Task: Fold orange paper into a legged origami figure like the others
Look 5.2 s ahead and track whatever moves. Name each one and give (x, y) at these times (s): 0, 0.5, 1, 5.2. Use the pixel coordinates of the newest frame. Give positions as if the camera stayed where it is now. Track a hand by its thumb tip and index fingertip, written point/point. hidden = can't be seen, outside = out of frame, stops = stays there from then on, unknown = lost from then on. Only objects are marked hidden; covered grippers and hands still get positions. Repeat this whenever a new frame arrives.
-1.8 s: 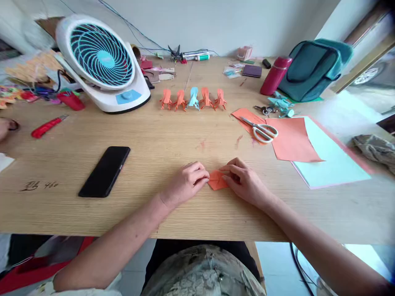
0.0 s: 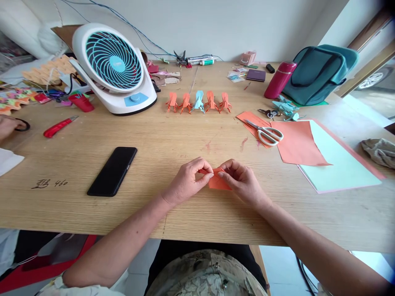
orange origami paper: (218, 181) (216, 179) (225, 173) (233, 172)
left hand: (211, 173)/(210, 177) (213, 175)/(212, 167) (226, 169)/(218, 172) (240, 163)/(244, 165)
right hand: (217, 172)/(220, 175) (210, 181)/(217, 190) (219, 173)/(220, 182) (224, 166)/(216, 179)

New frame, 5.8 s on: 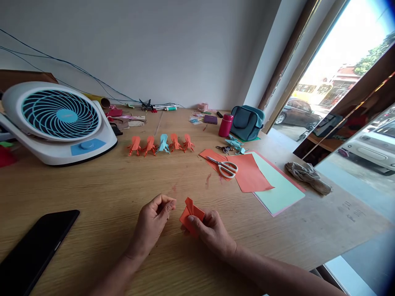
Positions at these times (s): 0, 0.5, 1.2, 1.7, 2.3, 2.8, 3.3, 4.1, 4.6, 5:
orange origami paper: (191, 217) (182, 210) (184, 213) (182, 221) (180, 224) (179, 228) (183, 216) (184, 228) (185, 232) (186, 232)
left hand: (176, 200)/(173, 207) (167, 195)/(167, 208) (168, 197)/(172, 204) (184, 210)/(181, 202) (183, 205)/(176, 200) (177, 205)/(172, 199) (179, 204)/(178, 198) (187, 213)/(183, 212) (182, 211)/(183, 213) (183, 211)/(182, 214)
right hand: (188, 216)/(182, 232) (180, 208)/(176, 226) (181, 212)/(182, 232) (175, 220)/(183, 236) (176, 220)/(188, 235) (187, 207)/(174, 237) (182, 214)/(189, 215) (184, 210)/(185, 211) stops

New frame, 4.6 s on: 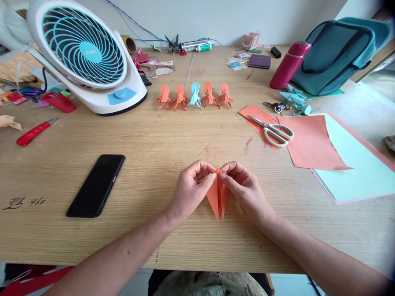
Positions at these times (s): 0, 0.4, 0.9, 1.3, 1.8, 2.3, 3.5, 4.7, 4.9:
right hand: (219, 173)/(222, 175) (219, 172)/(222, 174) (218, 172)/(222, 175) (220, 172)/(223, 175) (221, 172)/(223, 174) (220, 172)/(222, 175) (219, 175)/(223, 175) (213, 183)/(216, 176) (213, 183)/(216, 175)

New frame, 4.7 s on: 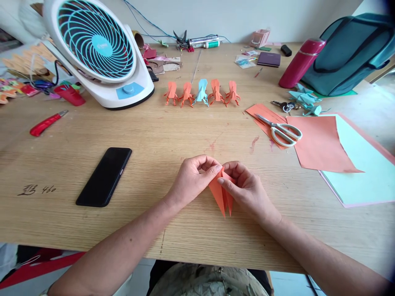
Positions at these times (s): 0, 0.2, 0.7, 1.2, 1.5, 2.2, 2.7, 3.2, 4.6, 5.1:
orange origami paper: (221, 192) (223, 191) (223, 192) (223, 192) (223, 192) (223, 192) (223, 191) (223, 191) (220, 183) (222, 189)
left hand: (223, 167)/(221, 173) (222, 168)/(219, 174) (222, 168)/(219, 173) (220, 169)/(217, 175) (220, 170)/(217, 175) (218, 169)/(217, 176) (220, 169)/(216, 175) (220, 167)/(215, 175) (222, 168)/(219, 172) (226, 175)/(229, 172)
right hand: (219, 178)/(221, 172) (218, 179)/(222, 172) (219, 181)/(222, 169) (219, 182)/(222, 169) (219, 182)/(221, 170) (220, 182)/(222, 169) (220, 182)/(223, 167) (219, 182)/(222, 168) (229, 172)/(228, 165) (231, 170)/(231, 170)

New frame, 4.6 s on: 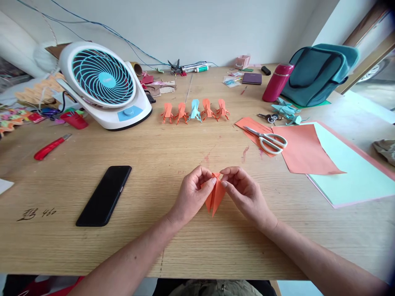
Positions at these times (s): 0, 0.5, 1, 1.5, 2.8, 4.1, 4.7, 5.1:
orange origami paper: (215, 193) (217, 199) (218, 199) (218, 200) (215, 193) (217, 193) (212, 183) (209, 186)
left hand: (216, 179)/(213, 183) (220, 185)/(222, 182) (221, 185)/(222, 187) (221, 186)/(223, 191) (216, 176)/(214, 179) (215, 171)/(215, 183) (208, 168)/(204, 178) (207, 168)/(203, 178)
right hand: (222, 182)/(221, 176) (223, 180)/(224, 179) (222, 181)/(223, 183) (224, 181)/(224, 186) (214, 186)/(216, 188) (215, 188)/(222, 194) (219, 180)/(218, 193) (218, 186)/(213, 172)

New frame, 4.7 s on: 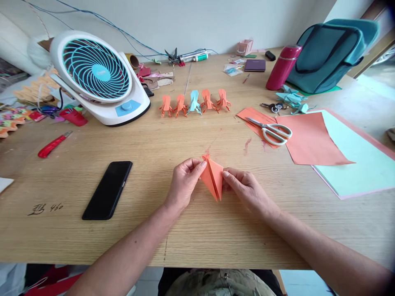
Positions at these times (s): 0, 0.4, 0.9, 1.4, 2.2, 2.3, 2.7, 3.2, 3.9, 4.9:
orange origami paper: (212, 177) (210, 179) (207, 182) (198, 177) (221, 169) (222, 175) (220, 183) (219, 188) (213, 185) (222, 183)
left hand: (208, 162)/(204, 171) (207, 161)/(204, 172) (207, 162)/(204, 172) (203, 157)/(196, 166) (219, 154)/(216, 161) (223, 156)/(219, 164) (227, 164)/(221, 170) (229, 168)/(220, 174) (220, 159)/(211, 168) (226, 165)/(220, 172)
right hand: (220, 173)/(219, 187) (218, 180)/(213, 165) (217, 188)/(207, 168) (226, 192)/(214, 170) (226, 161)/(223, 169) (224, 164)/(228, 176) (221, 171)/(231, 182) (220, 176)/(229, 187) (214, 170)/(234, 181) (215, 176)/(234, 184)

